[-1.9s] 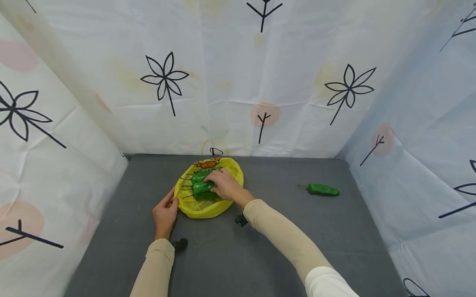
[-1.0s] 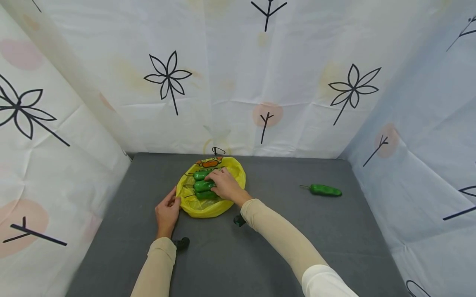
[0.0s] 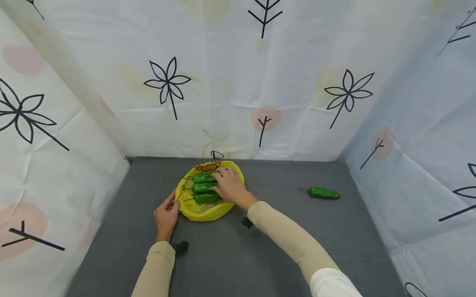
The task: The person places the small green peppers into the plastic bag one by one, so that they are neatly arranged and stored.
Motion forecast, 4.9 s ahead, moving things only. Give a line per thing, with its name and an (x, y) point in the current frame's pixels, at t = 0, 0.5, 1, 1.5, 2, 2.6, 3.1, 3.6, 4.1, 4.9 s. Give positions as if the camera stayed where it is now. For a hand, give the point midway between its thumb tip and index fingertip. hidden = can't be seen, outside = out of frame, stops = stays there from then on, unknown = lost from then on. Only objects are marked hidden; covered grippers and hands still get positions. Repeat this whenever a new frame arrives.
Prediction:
right hand: (210, 182) (216, 179) (222, 176) unknown

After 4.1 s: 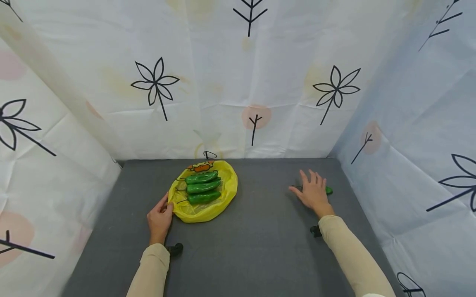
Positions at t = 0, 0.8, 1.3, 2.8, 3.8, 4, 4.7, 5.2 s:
small green pepper: (318, 190) (318, 190) (314, 189) (290, 181) (274, 173) (269, 173) (256, 172) (244, 170)
right hand: (295, 180) (312, 186) (312, 188) (291, 182) (272, 172) (267, 173) (256, 173) (243, 171)

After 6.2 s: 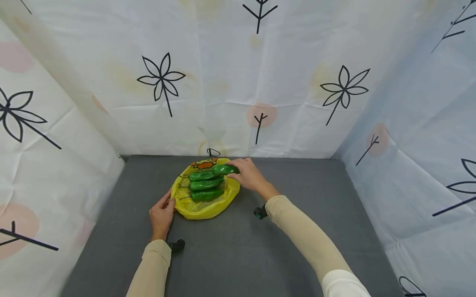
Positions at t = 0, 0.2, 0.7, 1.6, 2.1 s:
small green pepper: (226, 170) (221, 171) (209, 174) (201, 177) (201, 179)
right hand: (225, 170) (219, 171) (207, 174) (198, 178) (198, 179)

